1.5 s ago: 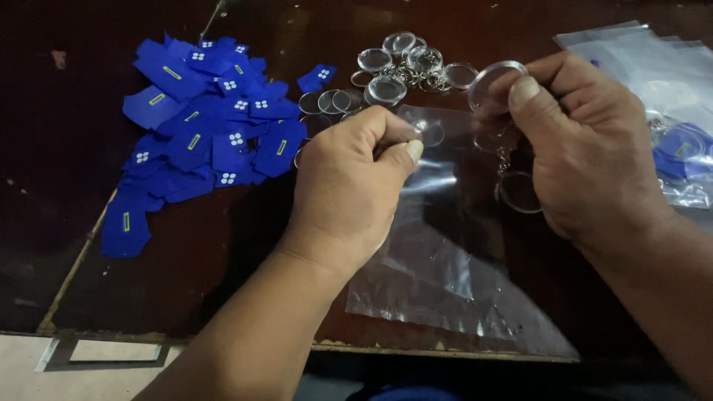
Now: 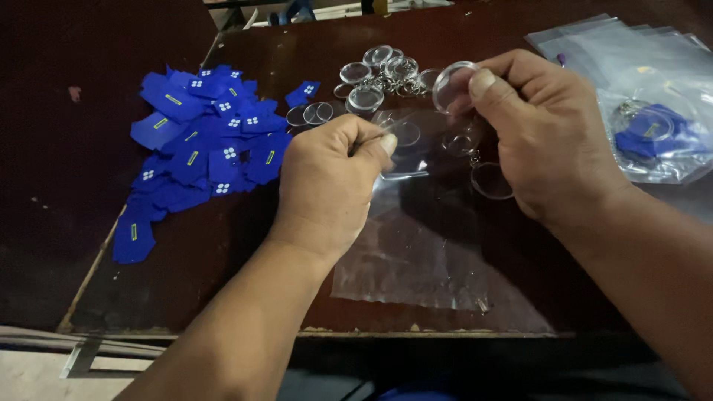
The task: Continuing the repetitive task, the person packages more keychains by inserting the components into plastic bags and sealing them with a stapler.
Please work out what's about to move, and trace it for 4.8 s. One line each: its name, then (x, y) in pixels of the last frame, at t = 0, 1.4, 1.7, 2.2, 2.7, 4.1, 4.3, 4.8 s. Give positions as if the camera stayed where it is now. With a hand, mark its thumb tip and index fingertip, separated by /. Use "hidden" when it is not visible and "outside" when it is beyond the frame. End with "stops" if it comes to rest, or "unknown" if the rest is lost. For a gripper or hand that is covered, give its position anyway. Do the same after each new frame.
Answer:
clear plastic bag: (412, 209) (412, 172) (403, 168) (399, 179) (404, 181) (420, 157) (418, 147) (406, 150)
clear round keychain with metal ring: (457, 89) (430, 103) (418, 118) (420, 131) (434, 127) (432, 86) (427, 81) (397, 73)
left hand: (389, 141)/(391, 161) (376, 100)/(380, 102) (380, 102)/(380, 103) (387, 112)/(393, 115) (397, 117)/(398, 118) (376, 110)/(378, 108) (376, 108)/(375, 102) (398, 117)/(390, 111)
right hand: (474, 75)/(448, 92) (480, 92)/(471, 68) (449, 125)/(442, 72) (441, 136)/(426, 97) (415, 132)/(437, 132) (454, 55)/(444, 47) (456, 52)/(447, 37) (436, 29)/(435, 8)

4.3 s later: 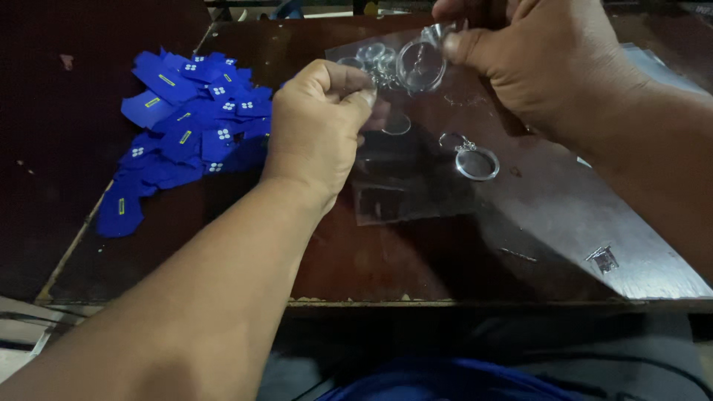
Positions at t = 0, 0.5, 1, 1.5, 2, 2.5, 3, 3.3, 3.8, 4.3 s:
clear plastic bag: (410, 128) (399, 131) (412, 125) (416, 146) (425, 151) (395, 145) (428, 188) (429, 196) (389, 213) (407, 150)
clear round keychain with metal ring: (421, 66) (393, 57) (411, 56) (409, 85) (396, 96) (392, 103) (395, 129) (393, 135) (389, 136) (431, 87)
left hand: (372, 91)/(372, 84) (393, 99)/(385, 94) (394, 110)/(388, 100) (386, 116)/(376, 117) (378, 103)/(373, 96) (365, 95)/(363, 74) (368, 98)/(370, 120) (371, 135)/(353, 112) (364, 139)/(369, 114) (372, 119)/(376, 112)
right hand: (448, 39)/(441, 24) (430, 18)/outside (449, 10)/outside (444, 56)/(445, 37) (443, 52)/(448, 28) (446, 45)/(440, 47) (474, 91)/(473, 87) (450, 123)/(448, 113) (396, 151)/(388, 130) (432, 67)/(416, 54)

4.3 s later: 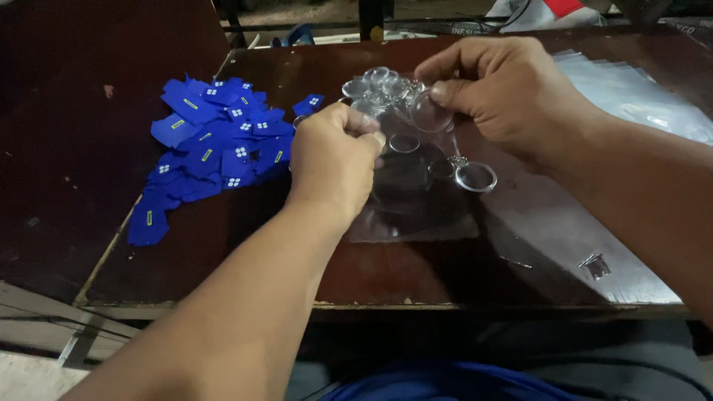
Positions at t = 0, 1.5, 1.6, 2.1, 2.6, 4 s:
clear plastic bag: (410, 167) (441, 156) (444, 156) (415, 178) (408, 202) (409, 140)
clear round keychain with metal ring: (430, 110) (398, 139) (400, 143) (388, 144) (394, 160) (422, 154)
left hand: (377, 139)/(381, 133) (411, 140)/(384, 124) (418, 138)/(390, 115) (400, 136)/(408, 88) (397, 125)/(406, 122) (377, 85)/(382, 85)
right hand: (431, 93)/(416, 82) (433, 63)/(441, 46) (434, 63)/(441, 49) (456, 31)/(411, 83) (413, 94)/(401, 93) (467, 45)/(432, 39)

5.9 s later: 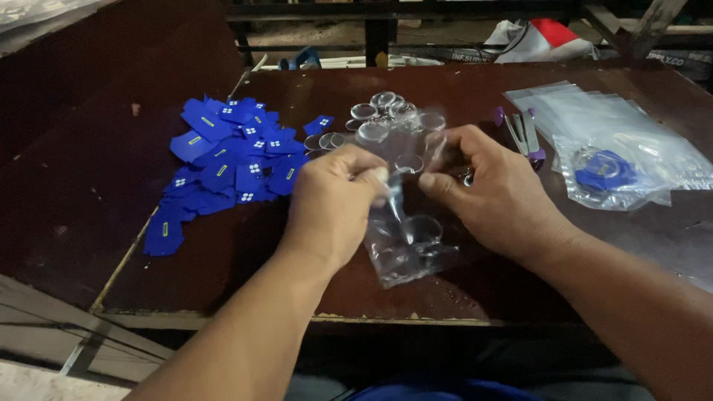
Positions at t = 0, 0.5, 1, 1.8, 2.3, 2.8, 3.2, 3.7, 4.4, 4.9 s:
clear plastic bag: (410, 200) (407, 197) (413, 226) (438, 235) (432, 236) (402, 213) (371, 199) (367, 205) (362, 195) (384, 191)
clear round keychain with metal ring: (421, 232) (414, 224) (403, 226) (426, 226) (422, 228) (405, 223) (373, 224) (368, 221) (375, 228) (396, 223)
clear plastic cover disc: (409, 163) (409, 163) (409, 163) (409, 163) (409, 163) (409, 163) (409, 163) (422, 173) (433, 167) (414, 175)
left hand: (384, 178)/(390, 172) (358, 164)/(365, 159) (365, 213)/(378, 207) (351, 240)/(363, 242) (385, 230)/(394, 232) (346, 187)/(359, 179) (320, 186)/(332, 171) (316, 177)/(324, 171) (324, 174)/(337, 173) (349, 172)/(362, 155)
right hand: (424, 181)/(431, 152) (461, 152)/(453, 146) (435, 135)/(424, 111) (299, 183)/(302, 186) (297, 190)/(300, 189) (431, 129)/(427, 110) (415, 187)/(417, 172) (412, 178)/(416, 153) (428, 179)/(428, 157) (413, 174)/(416, 175)

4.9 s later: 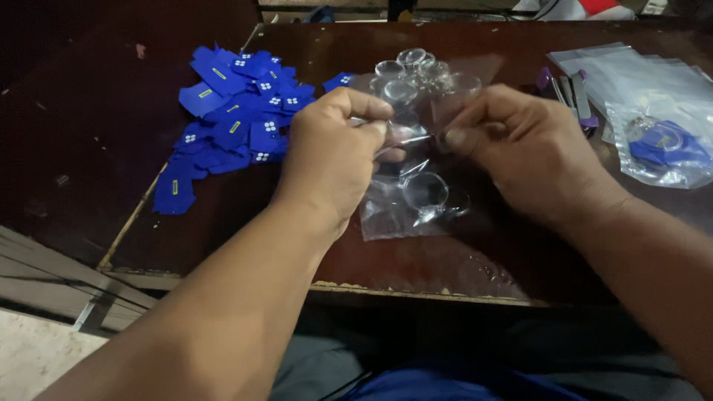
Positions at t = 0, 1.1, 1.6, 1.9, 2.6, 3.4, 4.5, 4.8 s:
clear plastic bag: (414, 156) (428, 161) (438, 177) (434, 178) (432, 174) (429, 161) (420, 163) (420, 161)
clear round keychain with metal ring: (426, 192) (443, 203) (444, 205) (438, 207) (435, 208) (427, 202) (424, 203) (416, 205)
clear plastic cover disc: (448, 139) (458, 131) (469, 105) (475, 94) (436, 87) (440, 74) (447, 173) (442, 173)
left hand: (377, 133)/(392, 114) (383, 116)/(389, 125) (400, 129)/(409, 133) (396, 122)/(400, 131) (393, 112)/(395, 130) (396, 116)/(401, 124) (383, 109)/(387, 120) (386, 112)/(390, 124)
right hand: (448, 138)/(451, 139) (455, 128)/(454, 130) (473, 104)/(462, 103) (469, 98)/(473, 86) (439, 72)/(439, 84) (442, 66)/(443, 66) (446, 193)/(442, 154) (451, 186)/(447, 153)

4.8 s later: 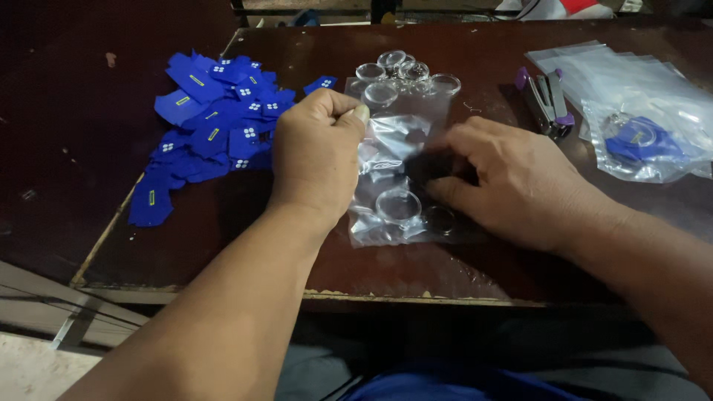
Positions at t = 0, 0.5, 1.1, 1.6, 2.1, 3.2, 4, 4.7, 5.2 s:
clear plastic bag: (401, 162) (414, 163) (416, 168) (415, 173) (403, 170) (402, 163) stops
clear round keychain with metal ring: (398, 206) (419, 203) (420, 206) (418, 206) (400, 207) (401, 206) (401, 205) (398, 205) (394, 204)
clear plastic cover disc: (423, 173) (485, 107) (421, 82) (430, 66) (429, 75) (404, 75) hidden hidden (482, 88)
left hand: (366, 113)/(369, 125) (372, 117)/(377, 119) (383, 123)/(383, 128) (388, 123)/(390, 126) (374, 118)/(377, 119) (375, 116)/(377, 118) (371, 120)/(376, 125) stops
right hand: (432, 186)/(428, 153) (487, 103)/(482, 97) (422, 80)/(423, 77) (436, 56)/(433, 63) (430, 63)/(430, 73) (408, 75)/(412, 63) (412, 80)/(415, 75) (430, 217)/(436, 188) (480, 84)/(485, 97)

